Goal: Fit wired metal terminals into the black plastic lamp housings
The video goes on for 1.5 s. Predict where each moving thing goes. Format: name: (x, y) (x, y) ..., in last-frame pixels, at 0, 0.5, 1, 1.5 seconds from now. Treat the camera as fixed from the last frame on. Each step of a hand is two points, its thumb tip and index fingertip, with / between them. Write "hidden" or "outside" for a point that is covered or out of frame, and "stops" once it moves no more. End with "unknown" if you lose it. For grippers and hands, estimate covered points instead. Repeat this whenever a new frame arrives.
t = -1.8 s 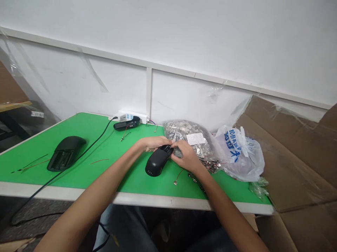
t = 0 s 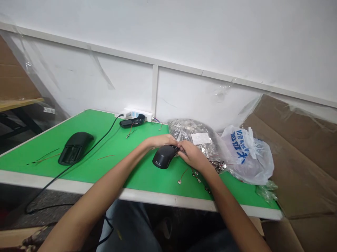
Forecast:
black plastic lamp housing: (165, 156) (168, 155) (189, 132) (194, 133)
left hand: (180, 145)/(174, 151) (183, 143)/(178, 147) (179, 128)/(179, 129) (189, 138)/(185, 131)
right hand: (179, 151)/(177, 150) (180, 149)/(178, 145) (182, 143)/(186, 135) (205, 128)/(198, 129)

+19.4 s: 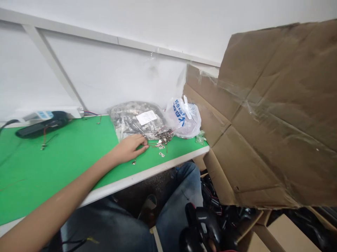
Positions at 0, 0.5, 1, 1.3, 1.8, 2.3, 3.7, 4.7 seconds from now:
bunch of black lamp housings with wires: hidden (145, 178) (77, 128) (81, 133) (71, 140) (57, 143) (69, 136) (69, 136)
black lamp housing with red wires: hidden hidden hidden hidden hidden hidden (122, 114) (125, 131)

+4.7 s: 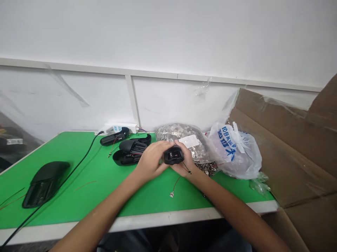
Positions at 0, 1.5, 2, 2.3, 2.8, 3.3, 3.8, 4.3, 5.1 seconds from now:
black lamp housing with red wires: (173, 155) (174, 155) (177, 153) (181, 149) (181, 149) (180, 150) (180, 151) (180, 152) (181, 158)
left hand: (169, 159)/(175, 145) (170, 159)/(176, 144) (174, 152)/(171, 137) (177, 149)/(177, 150) (178, 149)/(178, 149) (178, 151)/(179, 150) (177, 151)/(177, 151) (177, 151)/(177, 152) (181, 160)/(180, 150)
right hand: (174, 140)/(170, 144) (174, 144)/(173, 146) (178, 137)/(173, 136) (190, 132)/(185, 137) (191, 137)/(183, 140) (189, 138)/(182, 141) (188, 140)/(181, 143) (187, 142)/(180, 144) (191, 147)/(177, 153)

